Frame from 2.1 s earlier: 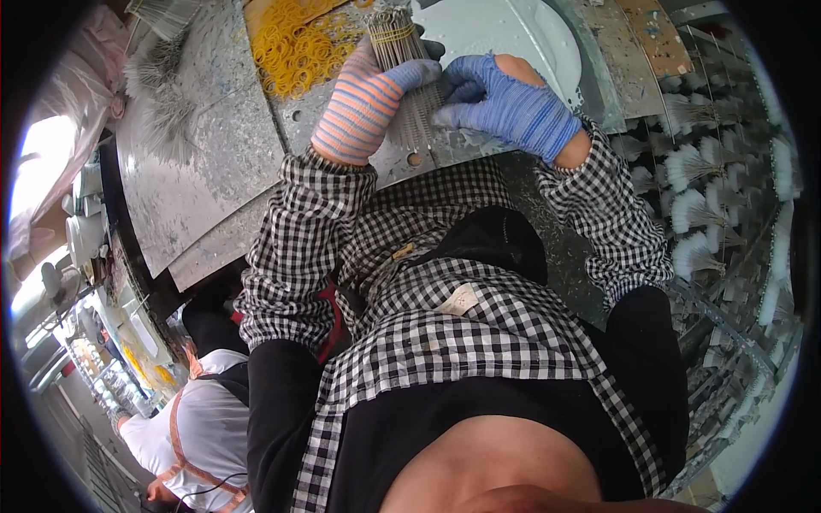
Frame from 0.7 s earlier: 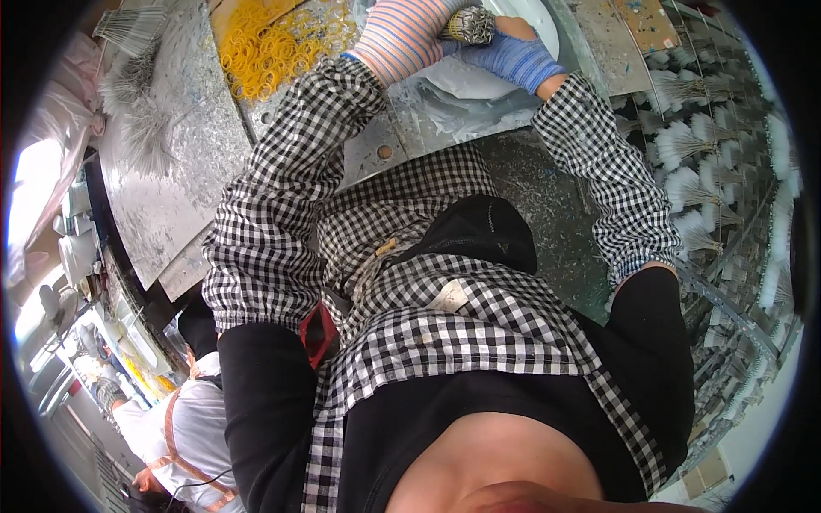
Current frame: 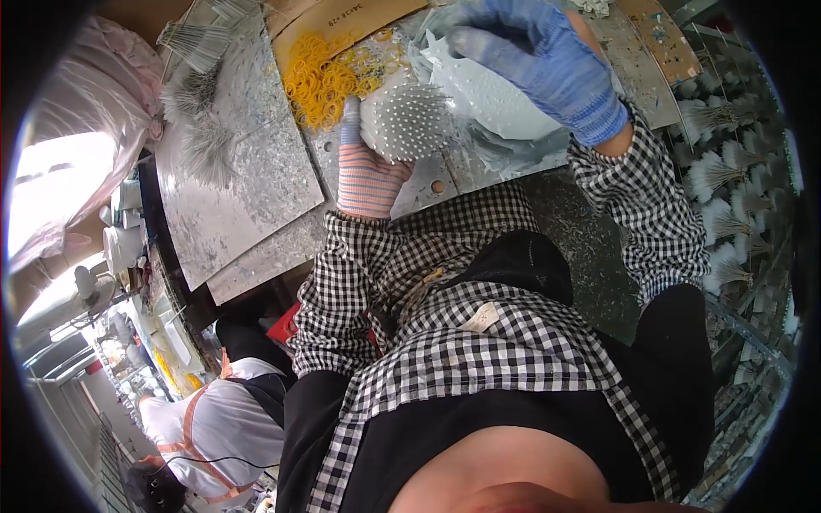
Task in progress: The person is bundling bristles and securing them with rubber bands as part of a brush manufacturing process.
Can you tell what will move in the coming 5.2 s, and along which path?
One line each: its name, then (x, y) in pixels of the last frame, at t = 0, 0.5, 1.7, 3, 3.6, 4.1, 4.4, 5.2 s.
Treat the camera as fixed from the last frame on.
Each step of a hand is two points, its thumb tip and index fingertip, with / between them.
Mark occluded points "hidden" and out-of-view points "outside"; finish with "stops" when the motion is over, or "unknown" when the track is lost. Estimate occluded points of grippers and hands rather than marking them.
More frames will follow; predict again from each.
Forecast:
rubber-banded bristle bundle with white tips: (403, 119) (397, 130) (384, 157) (383, 113) (378, 105) (363, 113) (390, 154) (392, 176)
left hand: (349, 99)/(388, 87) (342, 123)/(380, 106) (373, 133)/(364, 110) (393, 115)/(382, 65) (376, 100)/(365, 60) (311, 120)/(347, 97) (409, 163)/(416, 140) (369, 163)/(376, 138)
right hand: (460, 44)/(450, 28) (432, 70)/(427, 51) (421, 128)/(425, 99) (444, 134)/(434, 116) (440, 154)/(444, 124) (571, 146)/(574, 134) (670, 213)/(673, 208) (482, 159)/(473, 137)

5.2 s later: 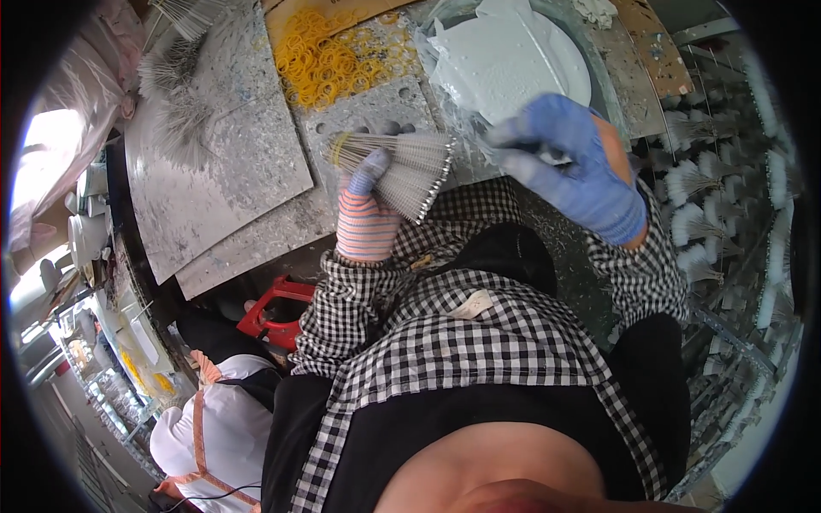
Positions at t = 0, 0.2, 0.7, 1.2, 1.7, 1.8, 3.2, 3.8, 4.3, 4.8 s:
rubber-banded bristle bundle with white tips: (398, 167) (397, 166) (409, 123) (430, 82) (506, 69) (513, 72) (371, 125) (390, 155) (386, 147) (366, 142)
left hand: (377, 152)/(380, 124) (398, 158)/(378, 117) (426, 119)/(422, 74) (466, 90)/(449, 46) (511, 68)/(536, 29) (511, 68)/(538, 34) (357, 143)/(376, 108) (396, 174)/(395, 147) (344, 164)/(367, 135) (318, 163)/(342, 125)
right hand: (515, 162)/(507, 139) (455, 176)/(443, 160) (455, 144)/(454, 126) (470, 118)/(465, 98) (500, 90)/(498, 80) (499, 86)/(501, 84) (534, 194)/(533, 174) (500, 212)/(502, 200) (504, 199)/(508, 203) (512, 185)/(512, 175)

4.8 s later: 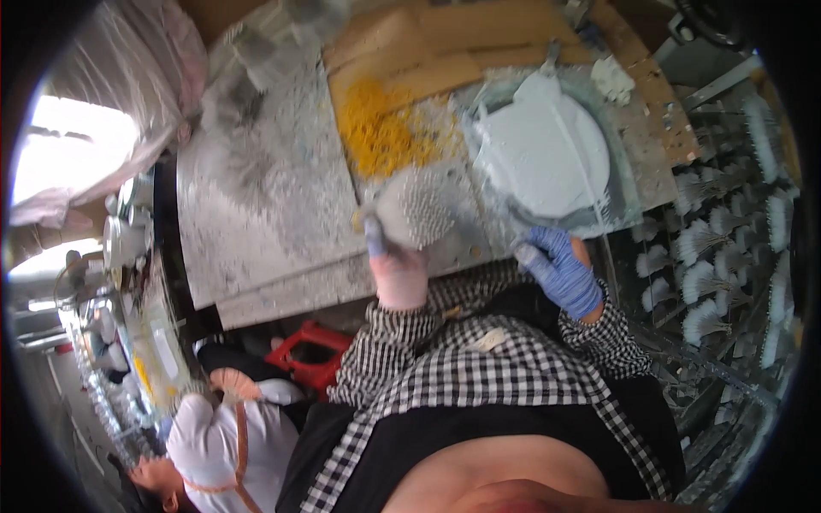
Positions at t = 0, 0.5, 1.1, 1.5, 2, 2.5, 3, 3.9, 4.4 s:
rubber-banded bristle bundle with white tips: (408, 209) (380, 225) (369, 223) (363, 236) (359, 239) (358, 248) (351, 254) (311, 260) (326, 262)
rubber-banded gray bristle bundle: (314, 17) (314, 17) (314, 17) (314, 17) (314, 17) (314, 17) (314, 17) outside outside
left hand: (370, 221)/(389, 193) (361, 228)/(349, 198) (352, 227)/(339, 201) (343, 236)/(331, 211) (346, 238)/(332, 212) (339, 246)/(326, 221) (335, 258)/(321, 228) (303, 259)/(284, 233) (316, 259)/(298, 234)
right hand: (520, 247)/(522, 240) outside outside unknown

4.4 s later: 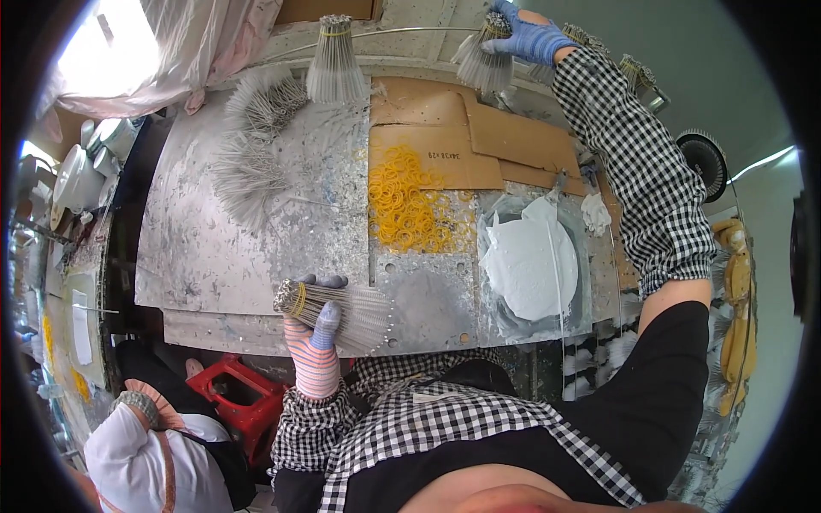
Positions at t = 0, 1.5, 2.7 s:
rubber-banded bristle bundle with white tips: (336, 312) (275, 103) (307, 87)
rubber-banded gray bristle bundle: (335, 60) (386, 76) (389, 63)
left hand: (333, 307)/(312, 276) (284, 78)/(270, 69) (399, 92)/(359, 51)
right hand: (486, 48)/(494, 12) (401, 62)/(395, 30) (401, 62)/(385, 20)

